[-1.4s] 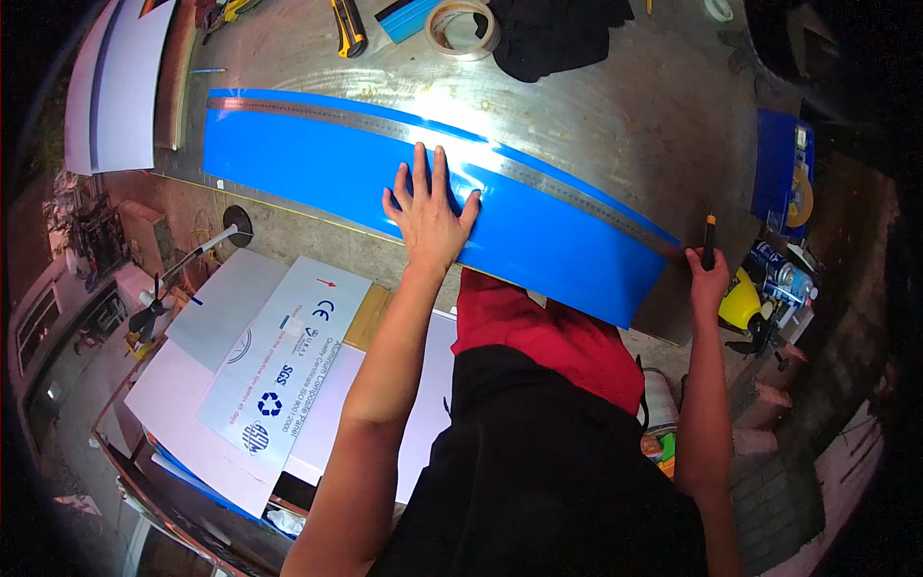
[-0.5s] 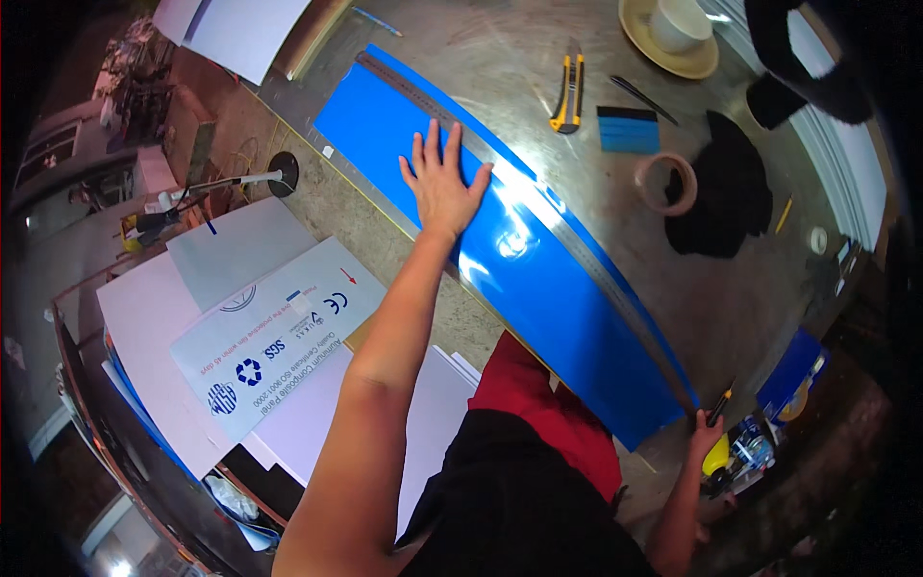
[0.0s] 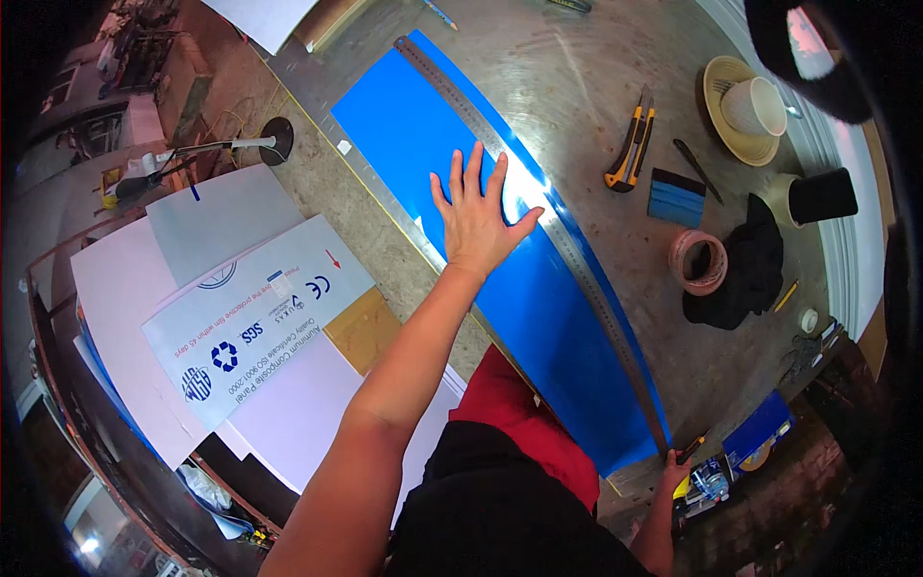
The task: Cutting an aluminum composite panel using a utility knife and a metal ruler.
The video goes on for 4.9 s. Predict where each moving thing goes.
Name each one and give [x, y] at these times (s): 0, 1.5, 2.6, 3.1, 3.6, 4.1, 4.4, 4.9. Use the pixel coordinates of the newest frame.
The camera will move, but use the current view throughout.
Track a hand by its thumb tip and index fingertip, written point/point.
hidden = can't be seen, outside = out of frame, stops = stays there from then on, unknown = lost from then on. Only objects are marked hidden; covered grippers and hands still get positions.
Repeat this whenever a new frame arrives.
long steel ruler: [541, 211] [538, 217] [544, 236] [581, 291] [599, 324] [601, 323] [599, 318] [592, 304]
left hand: [538, 213]/[502, 158] [521, 199]/[512, 158] [518, 194]/[508, 152] [497, 175]/[486, 133] [478, 162]/[467, 110] [483, 162]/[469, 107] [490, 167]/[473, 112] [502, 178]/[482, 122]

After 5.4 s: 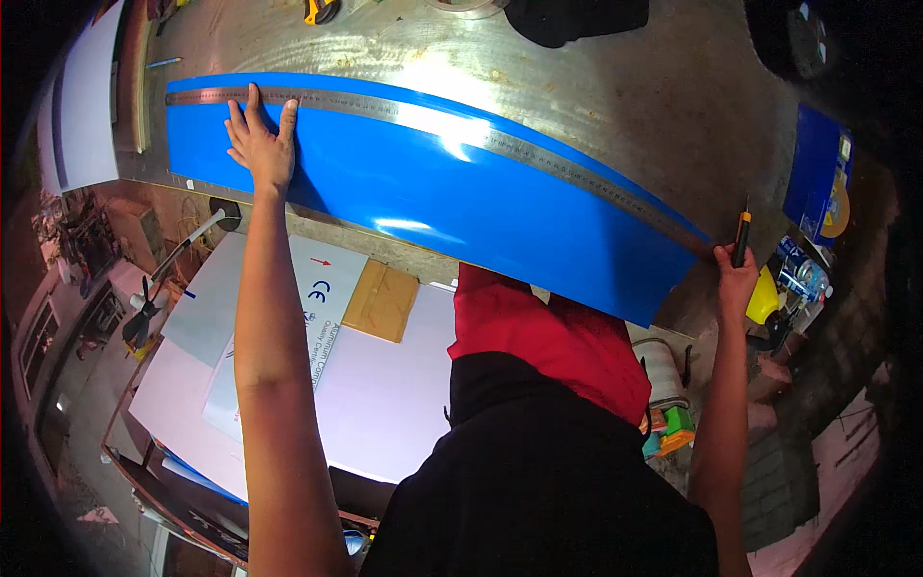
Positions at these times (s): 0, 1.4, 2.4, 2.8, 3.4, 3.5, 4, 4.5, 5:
long steel ruler: [450, 125] [466, 134] [469, 133] [441, 125] [390, 98] [397, 99] [448, 103] [445, 118] [396, 91]
black and yellow utility knife: [741, 237] [728, 251] [733, 251] [740, 239] [751, 247] [753, 247] [761, 251] stops
right hand: [718, 245]/[725, 252] [702, 259]/[718, 252] [713, 254]/[725, 253] [720, 249]/[726, 252] [729, 253]/[737, 252] [733, 253]/[744, 250] [738, 258]/[754, 252] [736, 262]/[749, 260] [737, 258]/[750, 253]

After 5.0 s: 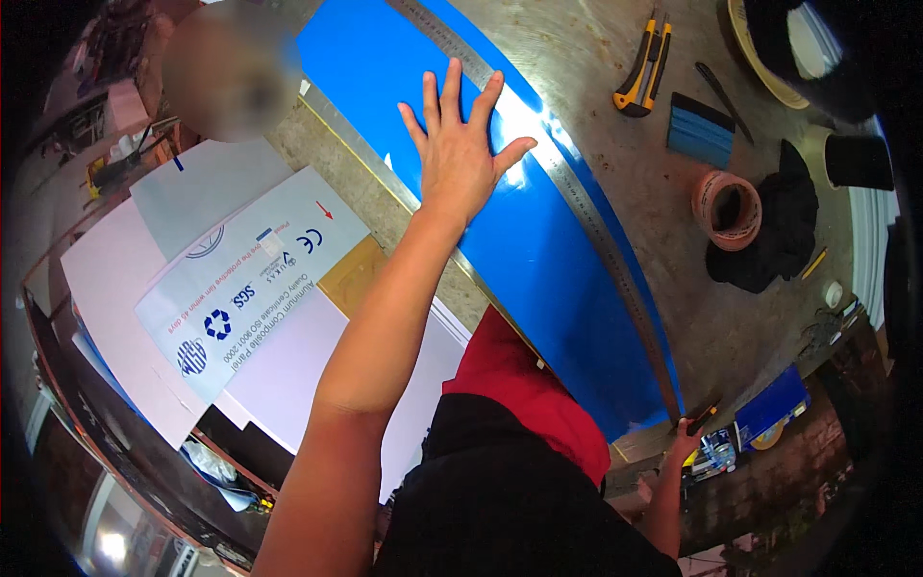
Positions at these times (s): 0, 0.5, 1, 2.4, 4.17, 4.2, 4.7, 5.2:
long steel ruler: [545, 149] [554, 134] [555, 152] [546, 159] [501, 84] [499, 84] [502, 85] [499, 91]
black and yellow utility knife: [701, 420] [704, 416] [704, 413] [709, 373] outside outside [447, 0] [435, 3]
right hand: [681, 416]/[691, 415] [688, 412]/[694, 416] [685, 411]/[689, 413] [697, 376]/[705, 370] [474, 18]/[479, 1] [471, 17]/outside [467, 21]/outside [457, 25]/outside

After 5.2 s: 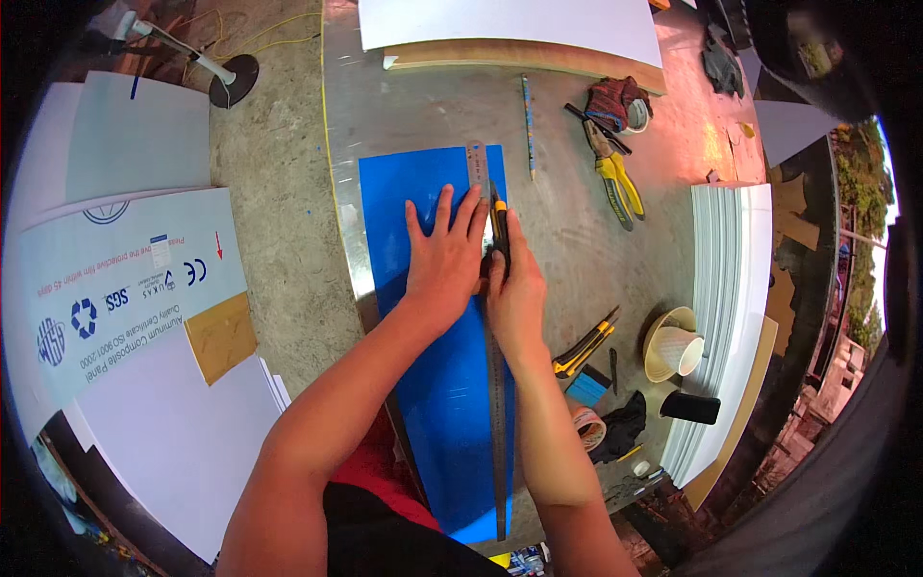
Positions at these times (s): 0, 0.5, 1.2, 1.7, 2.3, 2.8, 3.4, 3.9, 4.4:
long steel ruler: [490, 323] [485, 313] [478, 304] [474, 305] [474, 303] [474, 301] [477, 300] [488, 313] [486, 320]
black and yellow utility knife: [499, 228] [495, 232] [491, 230] [485, 230] [486, 228] [485, 227] [486, 220] [498, 288] [506, 371]
left hand: [475, 273]/[482, 203] [464, 288]/[476, 207] [466, 287]/[472, 211] [458, 284]/[469, 214] unknown
right hand: [499, 258]/[516, 212] [492, 274]/[513, 225] [483, 275]/[508, 223] [483, 273]/[503, 224] [479, 274]/[503, 222] [477, 276]/[502, 222] [471, 277]/[501, 219] [493, 332]/[511, 285] [501, 405]/[522, 367]

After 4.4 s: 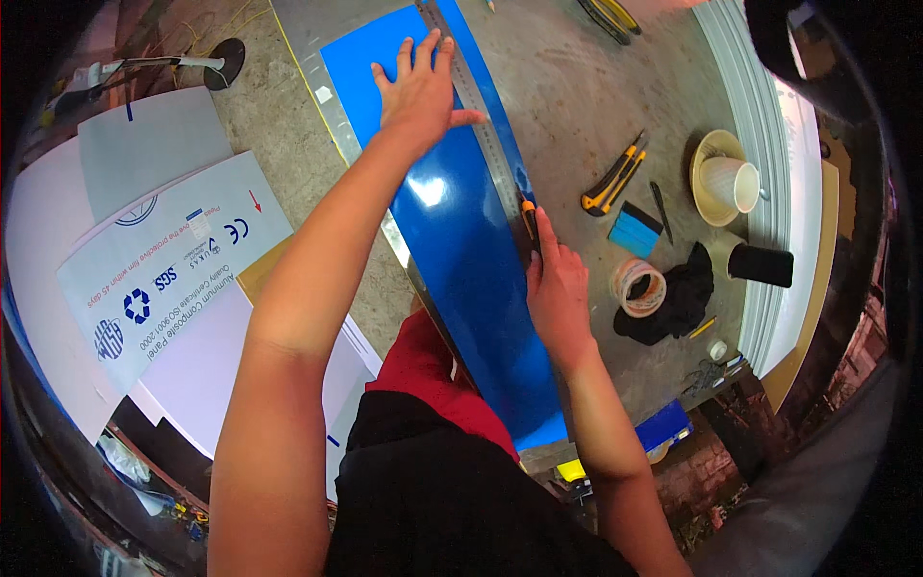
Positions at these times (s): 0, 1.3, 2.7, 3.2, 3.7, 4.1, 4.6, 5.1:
long steel ruler: [498, 170] [509, 199] [524, 263] [530, 286] [534, 300] [534, 309] [534, 319] [534, 321]
black and yellow utility knife: [529, 219] [539, 257] [559, 355] [566, 396] [563, 393] [565, 408] [569, 426] [569, 430]
left hand: [479, 117]/[451, 39] [521, 267]/[500, 192] [540, 360]/[533, 312] [536, 357]/[529, 309] [547, 382]/[544, 342] [542, 378]/[541, 340] [539, 377]/[538, 337] unknown
right hand: [534, 261]/[545, 210] [542, 290]/[549, 252] [559, 379]/[569, 348] [565, 419]/[574, 392] [562, 416]/[571, 391] [565, 429]/[572, 406] [569, 445]/[577, 425] [569, 449]/[577, 430]

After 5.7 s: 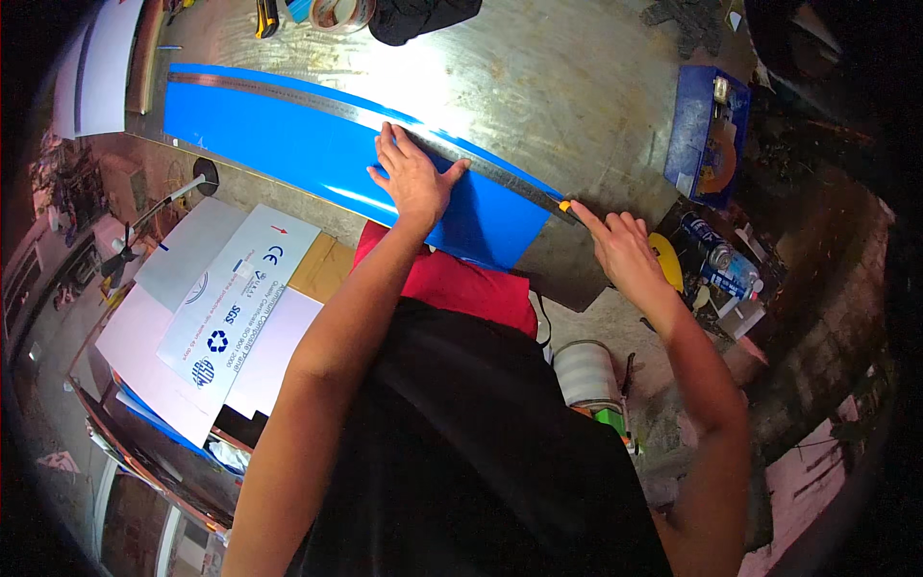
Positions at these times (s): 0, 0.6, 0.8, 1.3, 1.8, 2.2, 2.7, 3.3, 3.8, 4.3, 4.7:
black and yellow utility knife: [571, 212] [571, 208] [571, 207] [605, 206] [588, 202] [580, 195] [594, 211] [615, 217] [623, 221] stops
left hand: [464, 166]/[390, 127] [465, 162]/[391, 122] [467, 159]/[391, 120] [450, 163]/[399, 115] [443, 209]/[425, 145] [439, 210]/[427, 137] [368, 135]/[332, 102] [348, 124]/[327, 93] [351, 130]/[326, 100] stops
right hand: [601, 243]/[577, 204] [604, 237]/[579, 200] [603, 236]/[578, 198] [604, 230]/[615, 200] [578, 222]/[597, 203] [569, 217]/[587, 200] [576, 222]/[595, 212] [589, 224]/[605, 221] [595, 224]/[612, 227] stops

